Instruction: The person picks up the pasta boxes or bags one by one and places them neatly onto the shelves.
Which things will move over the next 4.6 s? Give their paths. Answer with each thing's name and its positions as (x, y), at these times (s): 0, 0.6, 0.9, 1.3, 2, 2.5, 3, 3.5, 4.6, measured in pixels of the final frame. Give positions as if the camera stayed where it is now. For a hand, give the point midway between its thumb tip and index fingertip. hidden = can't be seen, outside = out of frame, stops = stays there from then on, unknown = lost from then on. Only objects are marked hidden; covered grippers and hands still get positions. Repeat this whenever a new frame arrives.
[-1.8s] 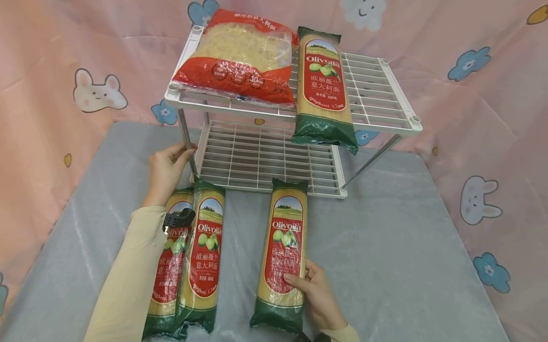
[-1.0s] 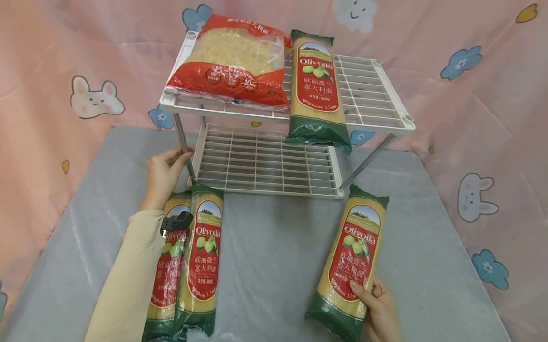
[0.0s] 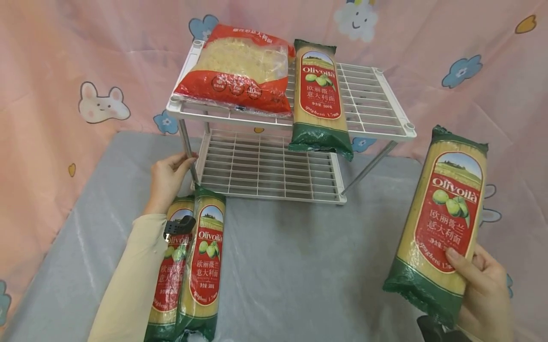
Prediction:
green Olivoila spaghetti pack: (441, 224) (429, 164) (408, 142) (393, 119) (377, 97) (373, 94) (371, 98) stops
right hand: (456, 237) (440, 185) (419, 163) (403, 136) (391, 109) (383, 106) (383, 112) (397, 121) (389, 185)

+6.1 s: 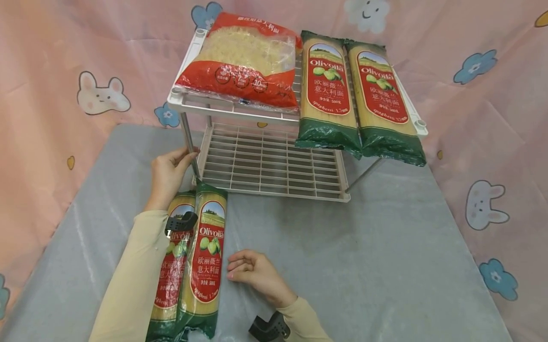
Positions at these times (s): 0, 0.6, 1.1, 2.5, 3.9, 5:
green Olivoila spaghetti pack: (205, 261) (205, 261) (205, 260) (204, 266) (213, 268) (235, 242)
right hand: (236, 266) (230, 267) (225, 267) (218, 267) (222, 266) (244, 242)

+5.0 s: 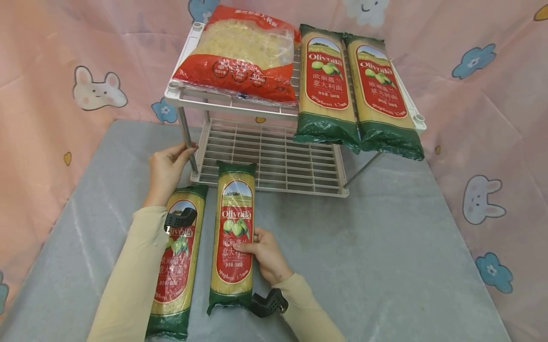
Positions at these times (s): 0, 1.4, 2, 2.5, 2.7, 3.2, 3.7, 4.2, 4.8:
green Olivoila spaghetti pack: (234, 237) (243, 212) (244, 211) (247, 187) (247, 181) (245, 167) (240, 160) stops
right hand: (243, 238) (254, 227) (255, 223) (258, 201) (259, 194) (257, 177) (251, 169) (250, 170) (258, 174)

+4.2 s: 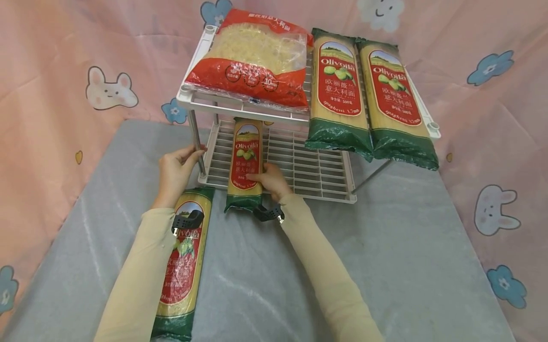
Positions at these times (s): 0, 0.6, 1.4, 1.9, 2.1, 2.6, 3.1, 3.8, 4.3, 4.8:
right hand: (257, 172) (266, 177) (272, 197) (267, 218) (260, 224) (235, 242) (216, 253) (211, 253) (205, 251) (207, 248)

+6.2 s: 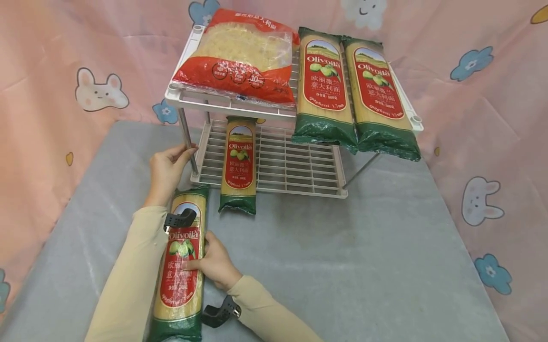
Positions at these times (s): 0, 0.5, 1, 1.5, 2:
green Olivoila spaghetti pack: (181, 264) (203, 267) (230, 255) (257, 234) hidden
right hand: (195, 251) (214, 252) (240, 243) (270, 224) unknown

